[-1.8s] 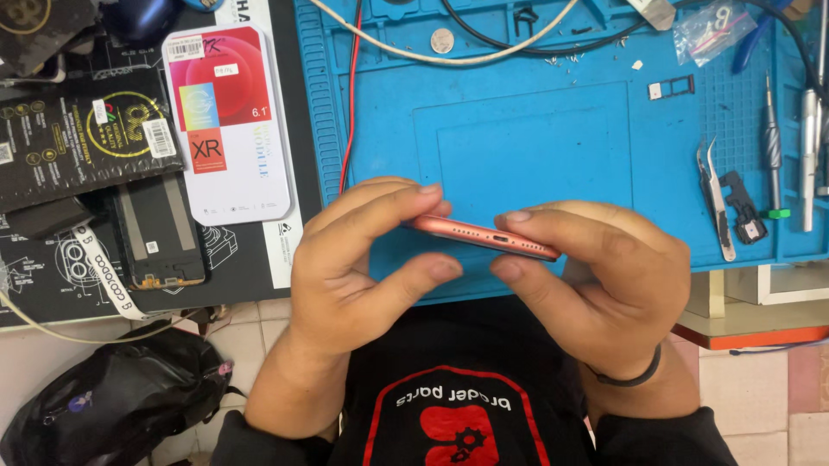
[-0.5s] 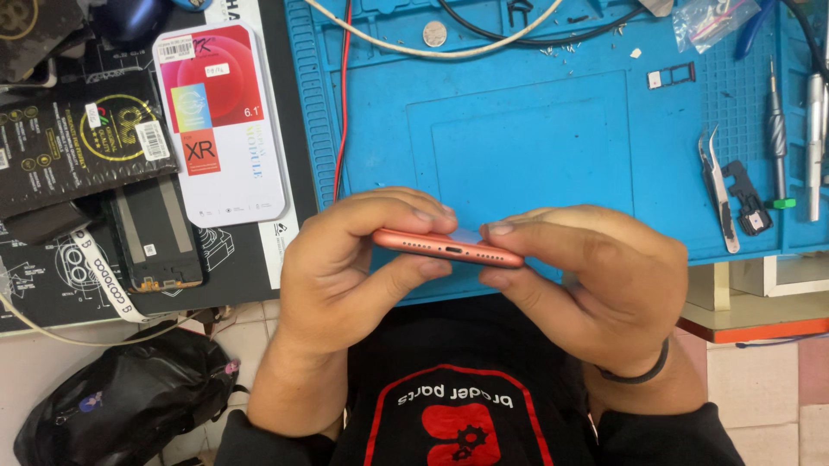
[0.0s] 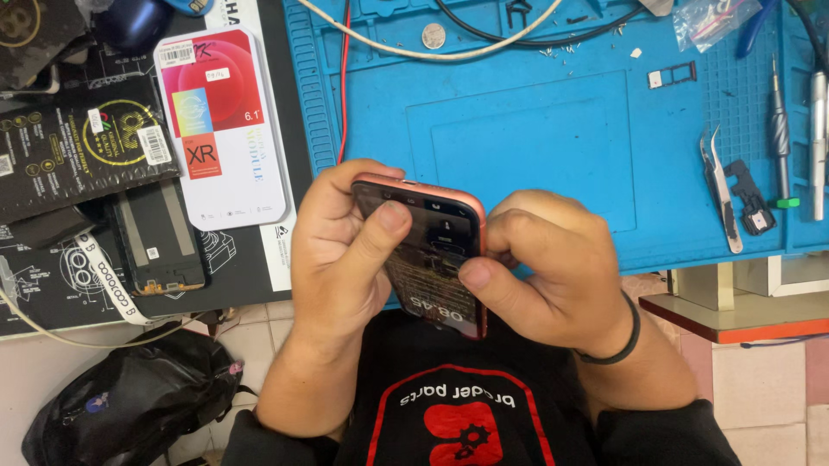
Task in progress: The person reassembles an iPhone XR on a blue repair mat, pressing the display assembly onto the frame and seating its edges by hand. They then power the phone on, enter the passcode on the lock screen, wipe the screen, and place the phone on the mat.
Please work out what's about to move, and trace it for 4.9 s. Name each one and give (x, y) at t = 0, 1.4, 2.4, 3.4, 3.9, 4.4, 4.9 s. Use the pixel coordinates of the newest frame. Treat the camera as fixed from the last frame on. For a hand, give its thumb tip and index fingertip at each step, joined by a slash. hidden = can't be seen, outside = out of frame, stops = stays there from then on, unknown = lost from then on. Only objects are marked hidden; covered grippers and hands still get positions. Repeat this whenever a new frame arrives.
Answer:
coral iPhone XR: (422, 252) (457, 262) (469, 212) (449, 271) (448, 284) (439, 291) (452, 279)
left hand: (396, 213)/(390, 186) (460, 244)/(442, 185) (473, 234)/(449, 191) (458, 309)/(452, 257) (454, 338)/(447, 289) (445, 343)/(434, 300) (465, 329)/(450, 275)
right hand: (461, 268)/(489, 255) (501, 247)/(520, 247) (503, 220)/(520, 186) (525, 283)/(541, 235) (697, 77)/(704, 60) (772, 76)/(776, 58) (768, 76)/(760, 63)

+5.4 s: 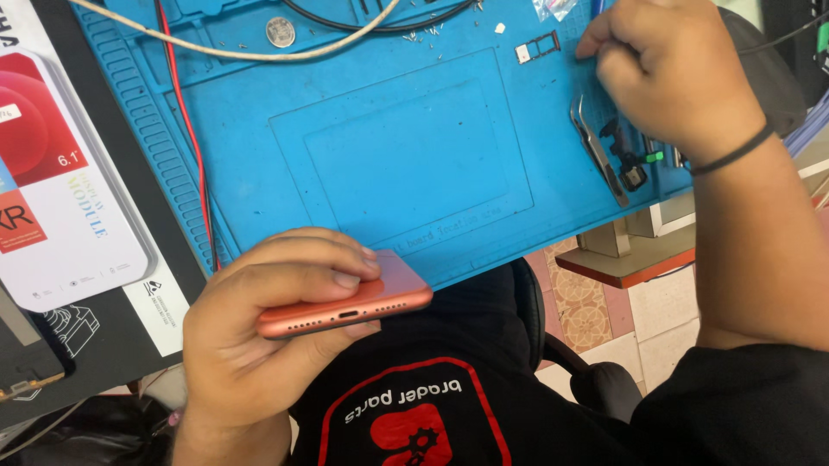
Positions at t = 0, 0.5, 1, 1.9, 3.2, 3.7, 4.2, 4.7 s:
coral iPhone XR: (350, 298) (349, 299) (358, 292) (363, 280) (363, 282) (356, 293) (376, 286) (377, 287)
left hand: (379, 332)/(347, 283) (381, 329)/(344, 280) (380, 326)/(355, 275) (400, 307)/(370, 273) (388, 310)/(365, 266) (390, 317)/(359, 276) (404, 319)/(371, 277) (405, 319)/(375, 279)
right hand: (617, 51)/(596, 53) (526, 142)/(525, 131) (534, 155)/(497, 138) (483, 257)/(480, 226) (439, 296)/(391, 272) (572, 122)/(567, 98) (535, 118)/(529, 78) (533, 113)/(528, 65)

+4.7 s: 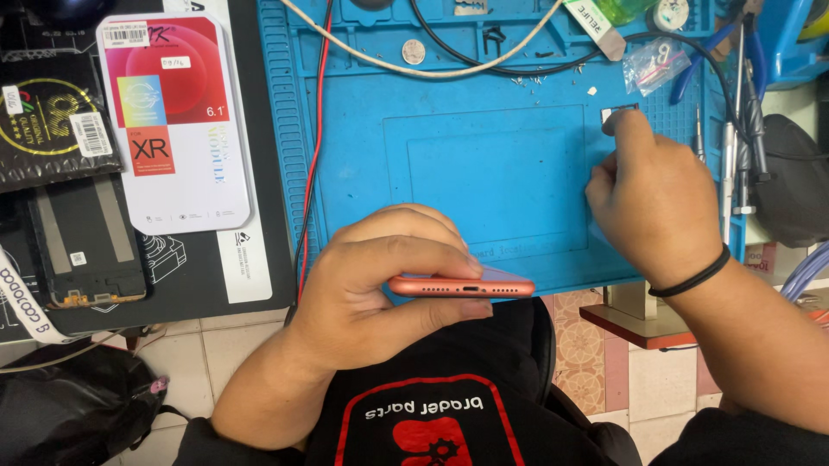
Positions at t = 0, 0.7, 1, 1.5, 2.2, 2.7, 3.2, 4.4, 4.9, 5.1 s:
coral iPhone XR: (462, 283) (455, 284) (458, 284) (477, 279) (458, 269) (464, 272) (458, 276) (408, 296) (401, 301) (401, 298)
left hand: (477, 319)/(468, 275) (473, 323)/(462, 268) (479, 320)/(468, 265) (489, 314)/(483, 268) (492, 305)/(482, 270) (495, 308)/(482, 272) (495, 313)/(473, 283) (429, 310)/(428, 276) (416, 312)/(421, 279) (416, 307)/(422, 275)
right hand: (602, 169)/(609, 128) (618, 180)/(623, 141) (606, 184)/(604, 147) (609, 176)/(639, 109) (537, 275)/(552, 216) (515, 264)/(503, 157) (501, 267)/(464, 180) (756, 199)/(770, 191) (793, 198)/(805, 188) unknown

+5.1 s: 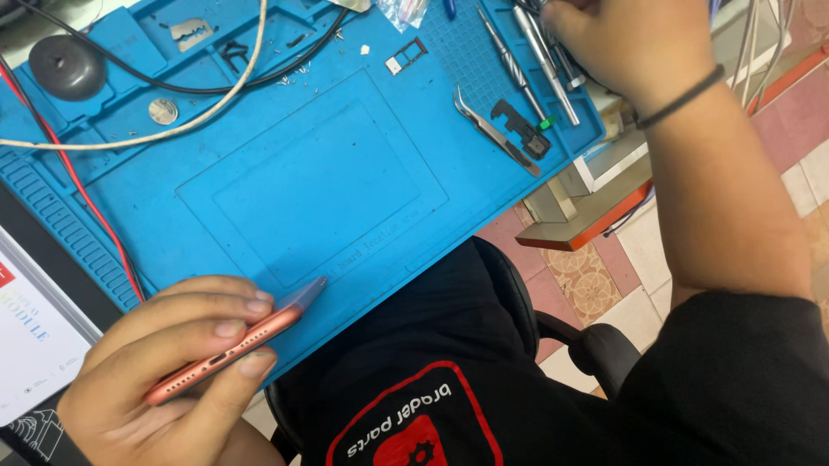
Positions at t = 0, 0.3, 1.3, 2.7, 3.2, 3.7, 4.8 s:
coral iPhone XR: (231, 351) (231, 352) (255, 306) (246, 316) (243, 319) (245, 323) (250, 315)
dark gray spiral-grip screwdriver: (550, 15) (550, 15) hidden (495, 178) (419, 177) (400, 211) (152, 388)
left hand: (264, 347)/(236, 319) (267, 351)/(234, 324) (290, 313)/(254, 286) (288, 326)/(252, 307) (280, 326)/(255, 301) (283, 335)/(258, 306) (296, 322)/(266, 293)

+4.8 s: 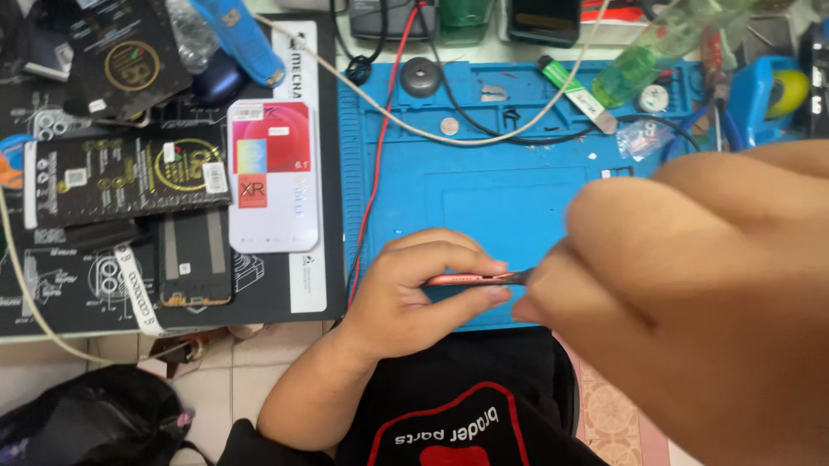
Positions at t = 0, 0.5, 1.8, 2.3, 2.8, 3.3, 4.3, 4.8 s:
dark gray spiral-grip screwdriver: (521, 277) (557, 260) (557, 268) (568, 268) (583, 263) (559, 261) (550, 268) (540, 270)
right hand: (560, 332)/(565, 262) (615, 313)/(621, 260) (595, 298)/(629, 267) (588, 284)/(620, 263) (613, 290)/(623, 246) (610, 294)/(602, 251) (562, 239)/(587, 252) (564, 277)/(579, 249)

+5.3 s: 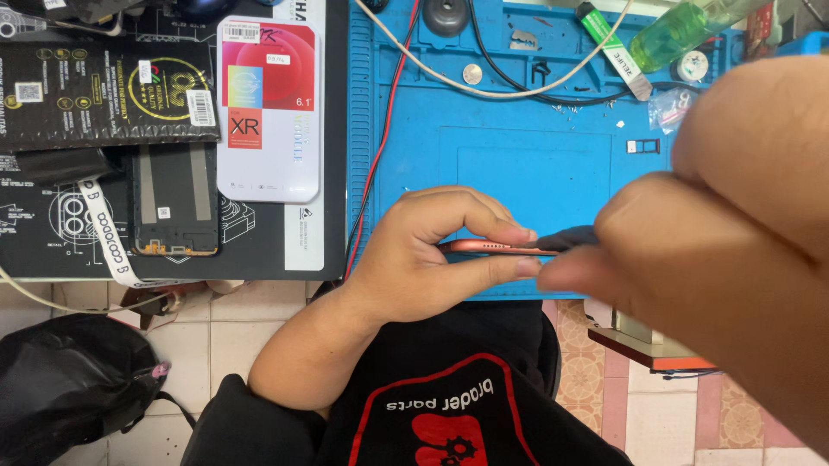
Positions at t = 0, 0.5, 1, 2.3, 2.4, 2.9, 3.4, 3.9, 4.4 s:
coral iPhone XR: (500, 247) (504, 243) (501, 243) (504, 243) (505, 245) (505, 248) (506, 248) (485, 214) (481, 239)
dark gray spiral-grip screwdriver: (575, 238) (581, 229) (583, 230) (509, 191) (499, 192) (529, 186) stops
left hand: (523, 272)/(514, 241) (524, 270)/(514, 238) (523, 270)/(514, 240) (507, 271)/(513, 231) (506, 274)/(510, 233) (505, 273)/(511, 235) (507, 273)/(513, 233) (477, 237)/(478, 194) (472, 235)/(476, 194)
right hand: (603, 276)/(650, 238) (598, 277)/(617, 207) (629, 294)/(670, 241) (525, 190)/(526, 169) (517, 199)/(518, 178) (533, 260)/(556, 228) (528, 262)/(557, 227) (518, 234)/(546, 218) (503, 230)/(535, 254)

